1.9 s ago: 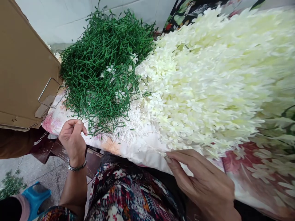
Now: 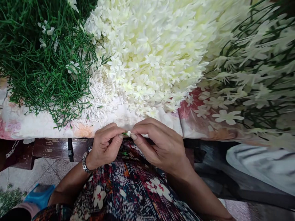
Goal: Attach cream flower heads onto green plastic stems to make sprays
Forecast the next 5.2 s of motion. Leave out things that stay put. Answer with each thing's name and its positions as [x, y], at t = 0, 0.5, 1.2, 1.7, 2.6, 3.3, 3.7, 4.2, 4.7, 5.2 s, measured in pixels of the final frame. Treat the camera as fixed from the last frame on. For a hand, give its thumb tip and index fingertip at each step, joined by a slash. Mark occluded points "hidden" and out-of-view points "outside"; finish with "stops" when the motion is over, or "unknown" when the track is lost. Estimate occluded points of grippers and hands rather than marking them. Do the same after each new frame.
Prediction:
cream flower head: [129, 133] [128, 129] [125, 129] [128, 133] [130, 132] [131, 130] [131, 131] [117, 141] [102, 151] [113, 149]
green plastic stem: [125, 134] [125, 132] [122, 132] [123, 133] [127, 134] [125, 131] [127, 133] [115, 126] [119, 141] [115, 140]
left hand: [123, 137]/[130, 136] [125, 133]/[128, 138] [124, 131]/[122, 141] [125, 134]/[127, 139] [127, 135]/[128, 141] [125, 134]/[130, 134] [125, 134]/[126, 142] [115, 128]/[120, 132] [118, 148]/[119, 138] [111, 143]/[119, 142]
right hand: [135, 137]/[133, 135] [131, 133]/[132, 134] [129, 133]/[127, 134] [137, 141]/[135, 130] [135, 135]/[131, 134] [135, 133]/[131, 133] [136, 134]/[132, 133] [133, 146]/[130, 134] [127, 151]/[119, 148] [126, 123]/[122, 122]

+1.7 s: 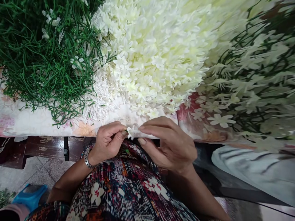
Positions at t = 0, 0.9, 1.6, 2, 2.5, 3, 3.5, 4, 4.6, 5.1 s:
cream flower head: [131, 132] [133, 131] [133, 129] [133, 130] [119, 140] [104, 150] [114, 148] [119, 142] [112, 130] [106, 119]
green plastic stem: [126, 133] [129, 133] [127, 130] [129, 132] [118, 125] [122, 141] [117, 139] [120, 125] [138, 113] [114, 114]
cream flower head: hidden hidden hidden hidden hidden hidden hidden hidden [147, 108] [126, 114]
left hand: [127, 133]/[129, 138] [129, 134]/[130, 140] [127, 134]/[132, 134] [127, 133]/[128, 141] [119, 127]/[123, 131] [121, 147]/[122, 137] [112, 142]/[120, 141] [112, 131]/[120, 126] [129, 111]/[134, 110] [117, 116]/[120, 116]
right hand: [140, 140]/[140, 129] [136, 135]/[134, 134] [137, 133]/[135, 132] [138, 133]/[135, 133] [136, 146]/[134, 133] [130, 150]/[122, 147] [129, 122]/[125, 121] [149, 114]/[145, 111] [158, 115]/[156, 113] [139, 117]/[134, 111]

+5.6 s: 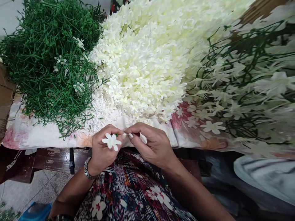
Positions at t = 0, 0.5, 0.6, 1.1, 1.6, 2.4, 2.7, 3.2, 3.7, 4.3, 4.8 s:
cream flower head: [112, 141] [104, 133] [105, 133] [103, 149] [103, 140] [97, 136] [96, 136] [98, 137] [102, 142] [118, 154] [119, 148]
green plastic stem: [116, 135] [112, 131] [112, 131] [111, 142] [111, 137] [107, 135] [106, 134] [107, 136] [112, 138] [123, 145] [124, 143]
cream flower head: [126, 135] [124, 138] [124, 137] [119, 142] [116, 141] [113, 142] [114, 140] [116, 142] [123, 139] [125, 143] [125, 140]
left hand: [124, 136]/[123, 138] [122, 134]/[120, 137] [120, 134]/[119, 133] [116, 143]/[118, 140] [117, 141]/[118, 140] [116, 141]/[114, 139] [116, 140]/[115, 138] [117, 140]/[116, 140] [116, 140]/[120, 139] [119, 150]/[128, 144] [118, 146]/[126, 145]
right hand: [132, 137]/[127, 135] [129, 138]/[126, 139] [129, 138]/[127, 140] [136, 141]/[132, 137] [133, 127]/[133, 128] [125, 142]/[123, 141] [122, 142]/[119, 139] [121, 147]/[119, 129] [130, 142]/[127, 141] [132, 146]/[128, 145] [131, 143]/[128, 143]

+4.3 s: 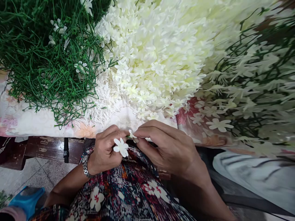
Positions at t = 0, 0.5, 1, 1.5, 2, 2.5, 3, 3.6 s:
cream flower head: [121, 147] [122, 140] [125, 140] [120, 137] [122, 146] [123, 142] [124, 140] [117, 136]
cream flower head: [132, 135] [131, 132] [131, 130] [129, 130] [133, 136] [133, 136] [130, 134] [129, 134]
left hand: [121, 142]/[134, 137] [120, 139]/[130, 138] [120, 140]/[129, 139] [121, 137]/[128, 137] [125, 141]/[130, 139] [123, 138]/[130, 135] [119, 138]/[127, 137] [122, 136]/[129, 136]
right hand: [138, 139]/[135, 138] [136, 135]/[133, 136] [136, 135]/[133, 135] [134, 136]/[131, 132] [135, 144]/[130, 130] [136, 139]/[131, 136] [133, 136]/[129, 134] [136, 138]/[133, 135]

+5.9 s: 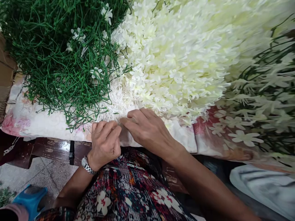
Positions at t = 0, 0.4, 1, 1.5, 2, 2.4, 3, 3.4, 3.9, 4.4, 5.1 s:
cream flower head: hidden hidden [162, 117] [149, 132] [146, 134] [144, 135] [152, 141] [154, 135] [142, 130] [142, 131] [154, 136]
green plastic stem: hidden hidden hidden hidden hidden hidden hidden hidden [86, 98] [62, 102] [140, 128]
left hand: [115, 134]/[121, 130] [117, 134]/[125, 129] [155, 121]/[156, 124] [148, 129]/[148, 128] [143, 132]/[148, 130] [141, 135]/[142, 132] [151, 141]/[153, 136] [114, 124]/[120, 120] [89, 103]/[94, 103] [61, 100]/[60, 102] [136, 126]/[135, 128]
right hand: [128, 124]/[124, 123] [163, 130]/[162, 130] [185, 132]/[187, 129] [161, 142]/[159, 139] [156, 141]/[152, 138] [153, 140]/[148, 138] [153, 141]/[152, 138] [156, 138]/[156, 135] [146, 135]/[145, 135] [146, 136]/[145, 136] [159, 139]/[160, 138]

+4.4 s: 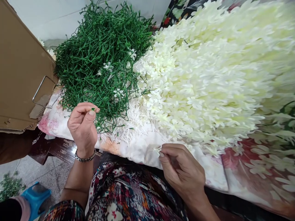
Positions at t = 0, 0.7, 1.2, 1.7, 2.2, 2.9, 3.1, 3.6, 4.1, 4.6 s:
cream flower head: [159, 149] [171, 156] [174, 159] [171, 162] [172, 159] [172, 159] [171, 158] [168, 157] [167, 155] [169, 156]
green plastic stem: [94, 113] [155, 146] [163, 152] [162, 157] [165, 157] [169, 161] [168, 160] [166, 159] [163, 154] [165, 157]
left hand: [94, 112]/[93, 113] [152, 142]/[150, 144] [155, 153]/[162, 152] [158, 157]/[165, 157] [161, 157]/[167, 158] [165, 158]/[170, 163] [165, 158]/[169, 162] [162, 157]/[167, 161] [162, 156]/[167, 158] [162, 156]/[167, 158]
right hand: [162, 155]/[161, 155] [176, 160]/[177, 159] [179, 163]/[180, 162] [178, 167]/[178, 164] [179, 163]/[175, 162] [178, 163]/[177, 163] [176, 162]/[176, 162] [171, 161]/[171, 160] [173, 162]/[170, 156] [174, 162]/[171, 159]

